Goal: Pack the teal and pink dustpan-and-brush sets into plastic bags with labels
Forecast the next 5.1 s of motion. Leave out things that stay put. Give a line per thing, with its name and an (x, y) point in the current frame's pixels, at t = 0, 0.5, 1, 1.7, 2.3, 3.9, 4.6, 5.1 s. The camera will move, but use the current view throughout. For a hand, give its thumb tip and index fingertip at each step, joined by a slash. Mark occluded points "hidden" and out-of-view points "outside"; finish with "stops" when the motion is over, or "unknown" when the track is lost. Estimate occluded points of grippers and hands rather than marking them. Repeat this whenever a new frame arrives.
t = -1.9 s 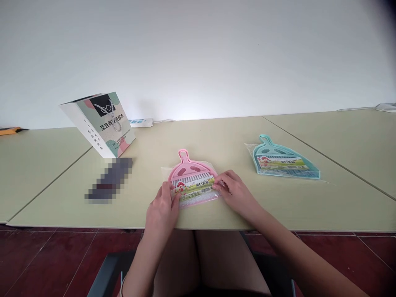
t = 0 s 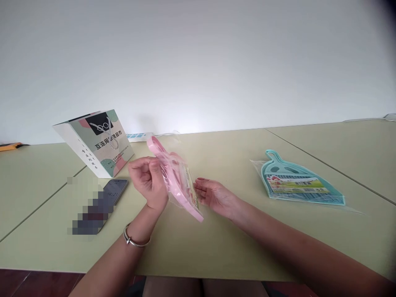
pink dustpan: (177, 182) (196, 171) (216, 163) (194, 177) (175, 208) (169, 170) (171, 177) (171, 177)
pink hand brush: (175, 172) (192, 167) (210, 160) (195, 172) (183, 187) (204, 173) stops
teal dustpan: (297, 181) (297, 181) (297, 181) (297, 181) (297, 181) hidden (210, 182) (188, 169)
teal hand brush: (288, 172) (288, 172) (288, 172) (288, 172) (288, 172) hidden (203, 170) (178, 164)
colorful paper label: (190, 186) (212, 169) (229, 158) (240, 163) stops
colorful paper label: (298, 186) (298, 186) (298, 186) (298, 186) (298, 186) hidden (219, 193) (197, 173)
clear plastic bag: (174, 171) (184, 160) (152, 166) stops
clear plastic bag: (298, 183) (298, 183) (298, 183) (298, 183) (298, 183) hidden (214, 190) (191, 173)
left hand: (156, 161)/(153, 165) (139, 142)/(150, 151) (137, 155)/(130, 153) (183, 164)/(183, 156) (175, 196)/(176, 173) (163, 179)/(170, 175) (200, 163)/(184, 141) (166, 151)/(154, 144)
right hand: (193, 182)/(197, 180) (209, 168)/(210, 164) (226, 158)/(228, 155) (215, 160)/(222, 146) (180, 191)/(184, 186) unknown

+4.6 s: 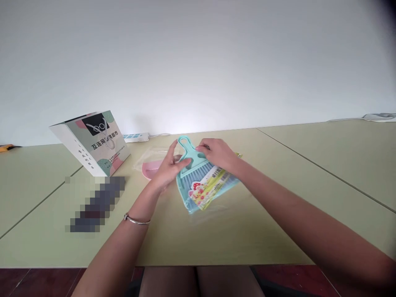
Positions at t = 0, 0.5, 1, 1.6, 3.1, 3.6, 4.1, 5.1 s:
teal dustpan: (202, 177) (180, 166) (207, 159) (220, 141) (160, 167) (146, 188) (170, 207) (181, 204)
teal hand brush: (196, 167) (172, 162) (202, 155) (216, 137) (201, 168) (200, 170) (202, 166) (207, 164)
colorful paper label: (209, 186) (189, 169) (217, 165) (243, 172) stops
clear plastic bag: (205, 185) (184, 170) (145, 153) (151, 160) stops
left hand: (193, 160)/(178, 141) (161, 150)/(150, 144) (109, 144)/(115, 145) (169, 150)/(168, 141) (163, 166)/(154, 162) (134, 153)/(141, 149) (165, 164)/(174, 156) (179, 174)/(184, 170)
right hand: (198, 147)/(200, 151) (199, 168)/(202, 171) (223, 159)/(225, 161) (239, 147)/(243, 148) (203, 172)/(194, 174) (207, 164)/(201, 162) (198, 180)/(196, 182) (206, 176)/(198, 172)

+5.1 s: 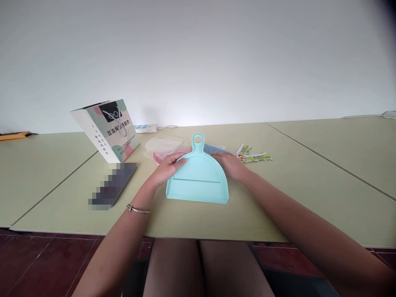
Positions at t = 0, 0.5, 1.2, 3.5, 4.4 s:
teal hand brush: (215, 153) (239, 127) (201, 168) (193, 167) (194, 167)
colorful paper label: (255, 158) (255, 158) (255, 158) hidden (196, 181)
right hand: (214, 165)/(206, 161) (254, 128)/(248, 130) (210, 154)/(209, 156) unknown

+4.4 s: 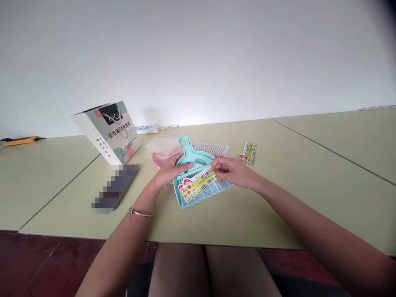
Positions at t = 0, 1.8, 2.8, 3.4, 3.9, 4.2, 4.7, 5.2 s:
teal dustpan: (200, 177) (227, 150) (224, 163) (212, 162) (210, 166) (212, 166) (216, 164) (209, 173)
teal hand brush: (196, 168) (220, 145) (217, 160) (206, 157) (204, 162) (207, 163) (210, 161) (202, 169)
colorful paper label: (198, 183) (229, 147) (229, 155) (218, 155) (217, 161) (220, 162) (223, 160) (213, 169)
clear plastic bag: (163, 145) (168, 143) (173, 156) (184, 135) (172, 140) (179, 144) (174, 151) (191, 158)
left hand: (196, 165)/(192, 159) (180, 152)/(179, 157) (172, 155)/(175, 159) (182, 159)/(187, 159) (175, 155)/(179, 153) (170, 156)/(175, 152) (172, 156)/(176, 149) (186, 162)/(190, 153)
right hand: (213, 173)/(215, 172) (232, 147)/(236, 142) (228, 153)/(224, 150) (221, 155)/(218, 150) (218, 159)/(214, 154) (221, 158)/(217, 153) (224, 154)/(222, 149) (214, 162)/(213, 159)

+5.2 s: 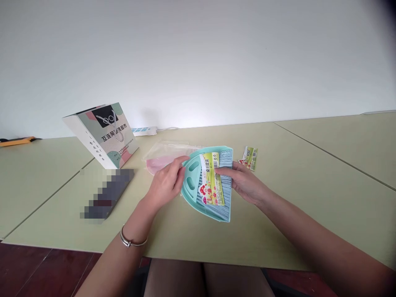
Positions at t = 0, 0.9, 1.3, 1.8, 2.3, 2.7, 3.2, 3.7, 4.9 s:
teal dustpan: (207, 181) (208, 166) (214, 156) (205, 161) (202, 161) (201, 162) (202, 161) (205, 160) (217, 197)
teal hand brush: (200, 177) (202, 158) (209, 149) (202, 155) (199, 154) (199, 154) (199, 154) (200, 152) (213, 180)
colorful paper label: (211, 179) (212, 176) (219, 160) (208, 174) (202, 173) (199, 170) (197, 162) (205, 164) (204, 187)
clear plastic bag: (188, 165) (189, 151) (197, 145) (200, 150) (200, 151) (197, 154) (200, 157) (201, 160) (219, 211)
left hand: (183, 170)/(187, 160) (198, 182)/(204, 173) (196, 167)/(186, 157) (202, 176)/(193, 160) (195, 175)/(192, 161) (185, 159)/(186, 161) (191, 166)/(187, 159) (196, 174)/(191, 158) (202, 220)/(189, 213)
right hand: (213, 170)/(211, 166) (217, 164)/(217, 157) (224, 158)/(226, 152) (224, 156)/(229, 154) (221, 161)/(224, 152) (218, 158)/(216, 159) (221, 156)/(219, 159) (220, 160)/(220, 159) (255, 225)/(258, 244)

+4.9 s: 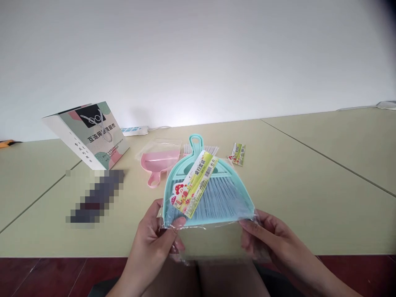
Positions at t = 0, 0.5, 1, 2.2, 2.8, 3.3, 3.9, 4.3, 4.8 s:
teal dustpan: (205, 193) (211, 234) (208, 233) (204, 200) (188, 156) (186, 158) (183, 159) (217, 143) (218, 137)
teal hand brush: (202, 177) (206, 213) (205, 215) (202, 186) (185, 148) (180, 151) (174, 156) (210, 139) (215, 133)
colorful paper label: (194, 184) (196, 225) (195, 225) (196, 195) (181, 154) (182, 156) (183, 158) (214, 144) (202, 157)
clear plastic bag: (207, 206) (215, 244) (211, 246) (205, 202) (188, 158) (187, 159) (186, 160) (146, 141) (145, 147)
left hand: (189, 216)/(178, 211) (193, 263)/(182, 242) (154, 294)/(165, 244) (170, 211)/(157, 188) (175, 164)/(175, 161) unknown
right hand: (239, 217)/(243, 234) (248, 261)/(246, 275) (278, 295)/(271, 280) (248, 216)/(249, 208) (205, 154)/(213, 149) (195, 171)/(196, 159) (199, 168)/(204, 165) (226, 152)/(236, 150) (232, 146)/(241, 144)

